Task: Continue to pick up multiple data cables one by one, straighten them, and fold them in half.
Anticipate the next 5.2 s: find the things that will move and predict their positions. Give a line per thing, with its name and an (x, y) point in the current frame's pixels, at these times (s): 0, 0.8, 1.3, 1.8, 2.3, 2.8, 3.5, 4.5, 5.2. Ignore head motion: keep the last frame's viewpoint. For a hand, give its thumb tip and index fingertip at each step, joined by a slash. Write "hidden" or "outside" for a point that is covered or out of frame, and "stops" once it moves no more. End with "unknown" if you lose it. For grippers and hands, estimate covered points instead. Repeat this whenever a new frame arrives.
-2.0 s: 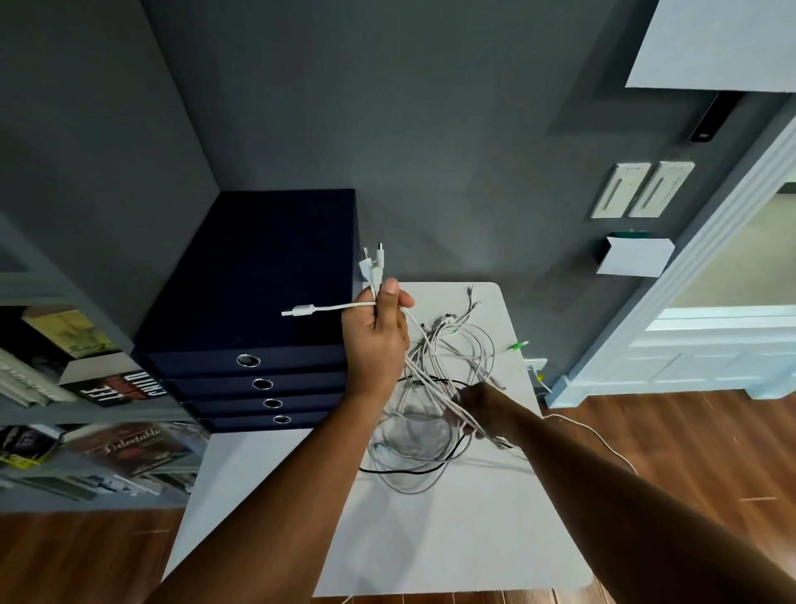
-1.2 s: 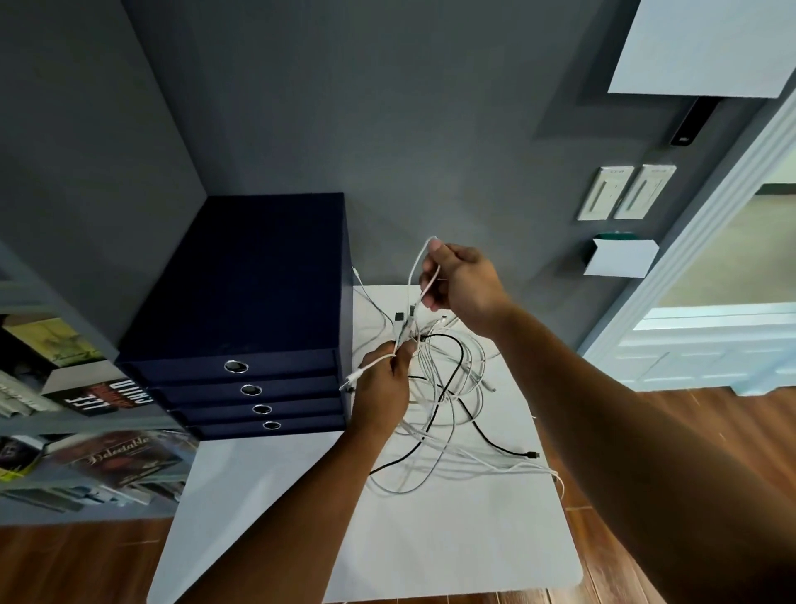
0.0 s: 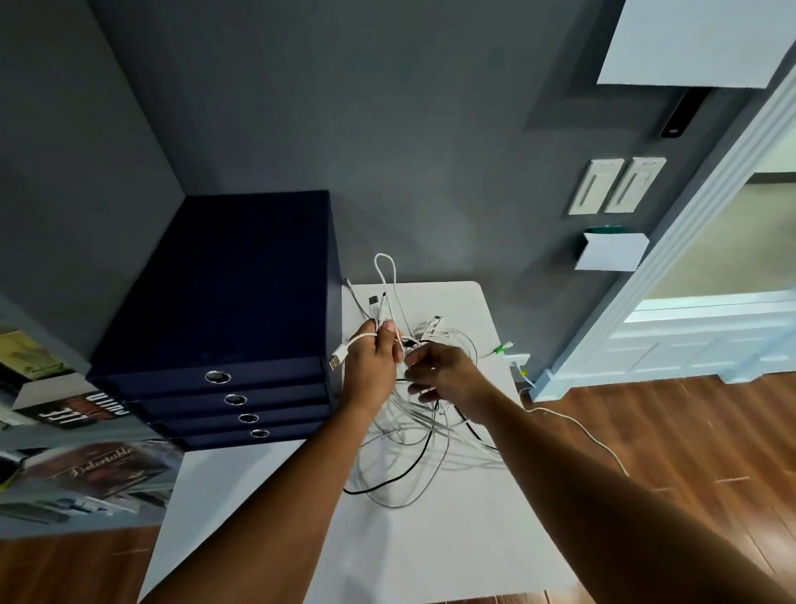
bundle of white data cables: (400, 386) (403, 381) (399, 381) (396, 388) (401, 410) (395, 407) (390, 400) (400, 395) (404, 417)
left hand: (386, 318)/(394, 344) (389, 303)/(400, 325) (382, 332)/(392, 353) (390, 336)/(405, 354) (397, 351)/(410, 370) (383, 372)/(398, 380) (375, 345)/(393, 367) (383, 330)/(402, 353) (405, 344)/(419, 372)
right hand: (410, 377)/(412, 368) (422, 365)/(415, 368) (437, 237)/(434, 251) (495, 292)/(480, 290) (533, 371)/(520, 359) (373, 371)/(358, 362) (422, 309)/(420, 314) (423, 349)/(407, 353) (401, 329)/(410, 334)

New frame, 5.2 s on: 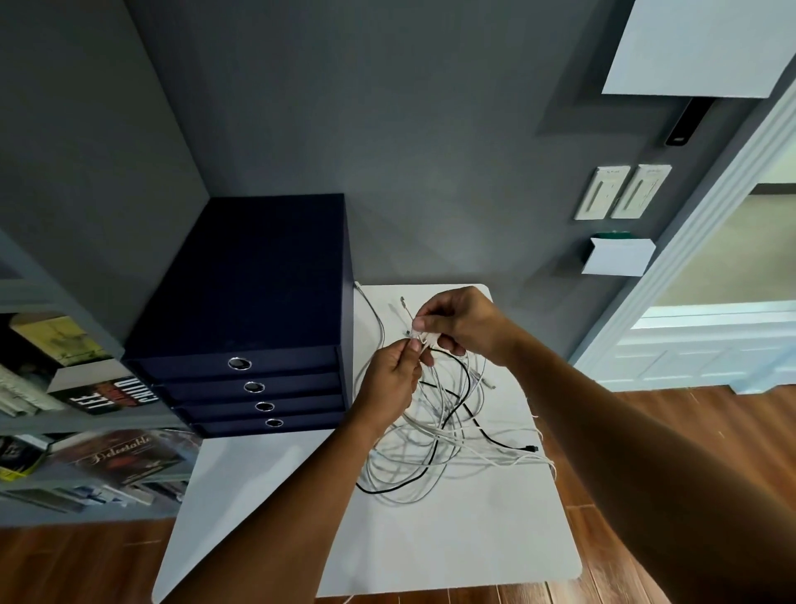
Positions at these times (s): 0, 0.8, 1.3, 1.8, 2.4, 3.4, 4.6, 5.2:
bundle of white data cables: (413, 405) (408, 391) (391, 387) (330, 406) (343, 507) (369, 506) (379, 493) (368, 488)
left hand: (415, 337)/(428, 363) (335, 287)/(351, 315) (301, 304)/(317, 323) (181, 326)/(204, 351) (171, 480)/(181, 473) (374, 493)/(376, 490) (336, 491)/(334, 486) (487, 462)/(485, 450)
right hand: (412, 322)/(420, 326) (430, 416)/(442, 422) (434, 407)/(431, 420) (395, 424)/(413, 444) (361, 515)/(371, 509) (365, 508)/(367, 496) (476, 484)/(482, 485) (475, 468)/(478, 466)

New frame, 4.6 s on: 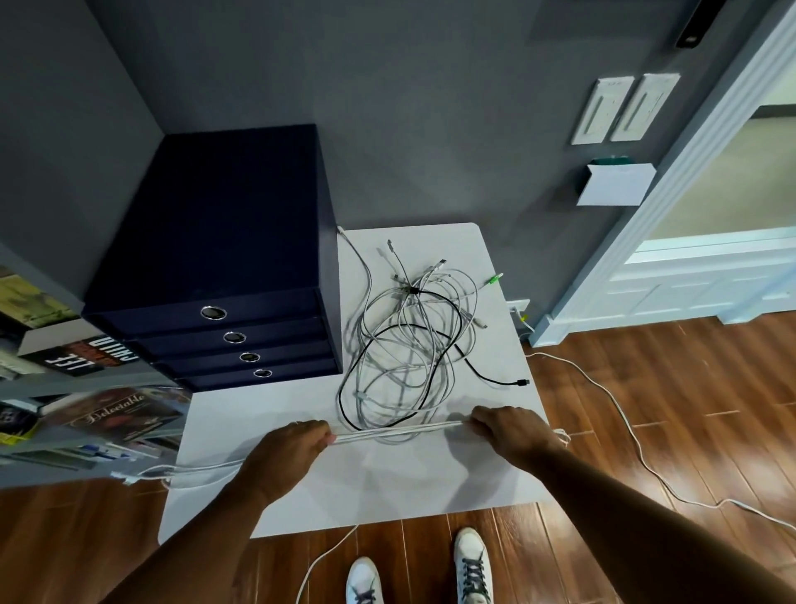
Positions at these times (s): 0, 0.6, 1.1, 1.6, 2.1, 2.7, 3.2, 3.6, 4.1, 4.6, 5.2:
bundle of white data cables: (373, 433) (359, 429) (369, 429) (435, 398) (418, 385) (386, 414) (349, 430) (351, 421) (379, 416) (353, 414) (346, 426)
left hand: (330, 434)/(328, 429) (478, 397)/(476, 386) (462, 404)/(442, 418) (439, 390)/(418, 407) (402, 374)/(384, 394) (439, 395)/(416, 413) (441, 404)/(426, 416) (450, 415)/(451, 407) (331, 405)/(349, 411) (315, 405)/(339, 416) (226, 404)/(261, 412)
right hand: (469, 419)/(474, 420) (466, 404)/(470, 402) (509, 403)/(502, 405) (534, 397)/(550, 418) (564, 406)/(563, 413) (566, 428)/(554, 414) (456, 399)/(453, 398) (446, 417)/(438, 402) (445, 420)/(450, 419) (361, 419)/(365, 414) (405, 429)/(418, 427)

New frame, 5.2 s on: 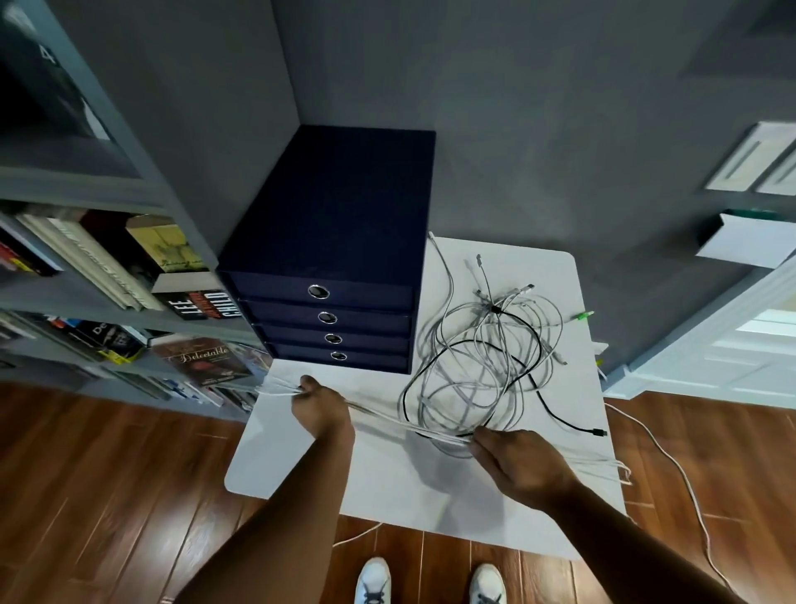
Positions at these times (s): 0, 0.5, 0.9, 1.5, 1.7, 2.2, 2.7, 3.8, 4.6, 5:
bundle of white data cables: (410, 427) (430, 420) (434, 422) (434, 422) (425, 417) (455, 415) (478, 423) (502, 359) (508, 366) (483, 399)
black data cable: (498, 349) (498, 349) (498, 349) (498, 349) (498, 349) (498, 349) (515, 375) (505, 359) (523, 371) (507, 330)
left hand: (305, 376)/(333, 392) (288, 369)/(310, 376) (297, 357)/(309, 358) (372, 334)/(383, 356) (381, 336)/(393, 361) (429, 327)/(448, 340) (471, 343)/(474, 359) (482, 268)/(505, 280) (489, 251)/(505, 266) (471, 292)/(479, 311)
right hand: (470, 447)/(482, 449) (546, 450)/(560, 464) (553, 448)/(564, 470) (403, 426)/(400, 402) (416, 410)/(417, 416) (445, 413)/(449, 419) (536, 354)/(525, 349) (514, 351)/(503, 331) (538, 377)/(540, 392) (537, 275)/(529, 278)

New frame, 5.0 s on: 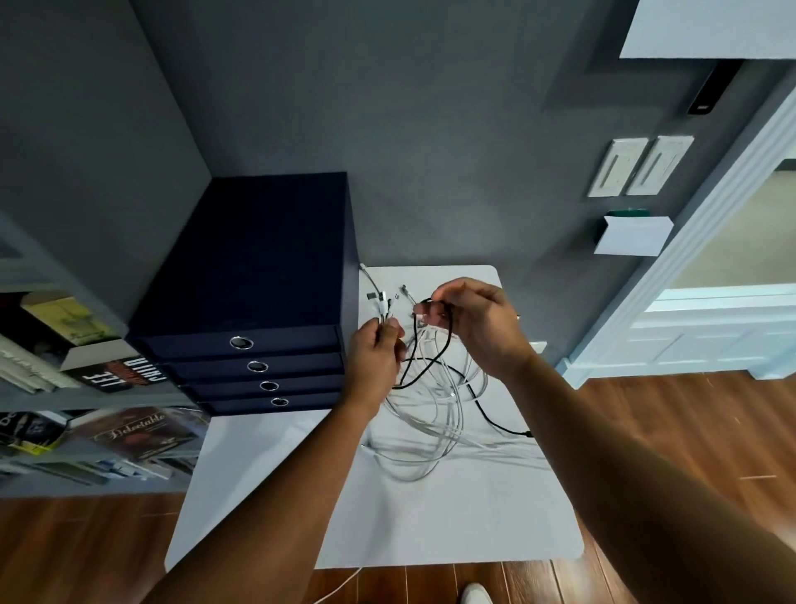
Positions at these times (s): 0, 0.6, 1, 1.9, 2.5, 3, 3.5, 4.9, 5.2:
bundle of white data cables: (417, 420) (431, 400) (431, 387) (431, 404) (435, 396) (432, 421) (434, 430) (430, 424) (435, 422)
black data cable: (435, 349) (437, 366) (453, 353) (418, 321) (444, 315) (482, 264) (485, 306) (455, 430) (473, 418)
left hand: (392, 320)/(401, 336) (420, 313)/(401, 314) (424, 302)/(405, 300) (407, 312)/(402, 315) (416, 303)/(402, 306) (412, 332)/(404, 333) (428, 352)/(421, 350) (417, 328)/(399, 356) (402, 313)/(394, 355)
right hand: (441, 296)/(435, 300) (451, 333)/(445, 345) (426, 350)/(424, 356) (428, 221)/(427, 226) (428, 292)/(421, 295) (498, 188)/(484, 188) (518, 267)/(517, 254) (445, 362)/(448, 368) (488, 354)/(493, 357)

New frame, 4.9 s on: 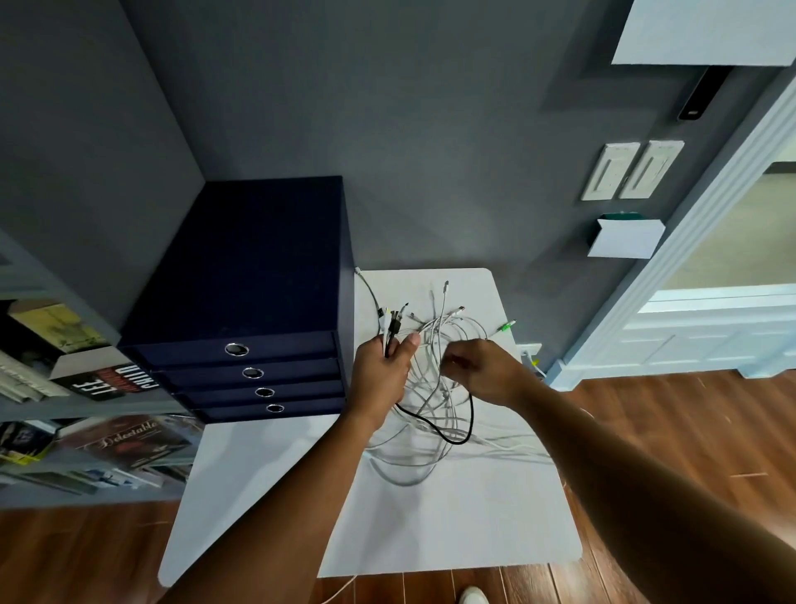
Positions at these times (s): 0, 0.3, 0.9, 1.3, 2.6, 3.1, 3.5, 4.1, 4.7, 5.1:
bundle of white data cables: (429, 430) (434, 428) (425, 430) (403, 400) (328, 478) (344, 488) (355, 490) (359, 486) (379, 471) (395, 457)
black data cable: (454, 436) (472, 424) (444, 419) (479, 426) (341, 475) (350, 485) (355, 487) (370, 485) (386, 467) (389, 459)
left hand: (415, 333)/(398, 361) (400, 318)/(392, 361) (414, 329)/(416, 363) (378, 296)/(384, 340) (181, 442)/(190, 462) (197, 482)/(149, 499) (305, 474)/(312, 473) (344, 475)/(338, 489) (317, 467)/(317, 481) (379, 470)/(376, 468)
right hand: (443, 367)/(446, 372) (486, 358)/(491, 361) (406, 307)/(394, 305) (388, 372)/(381, 380) (334, 474)/(349, 472) (347, 488)/(355, 481) (344, 489)/(351, 484) (388, 509)/(388, 491) (444, 467)/(450, 468) (440, 450)/(447, 451)

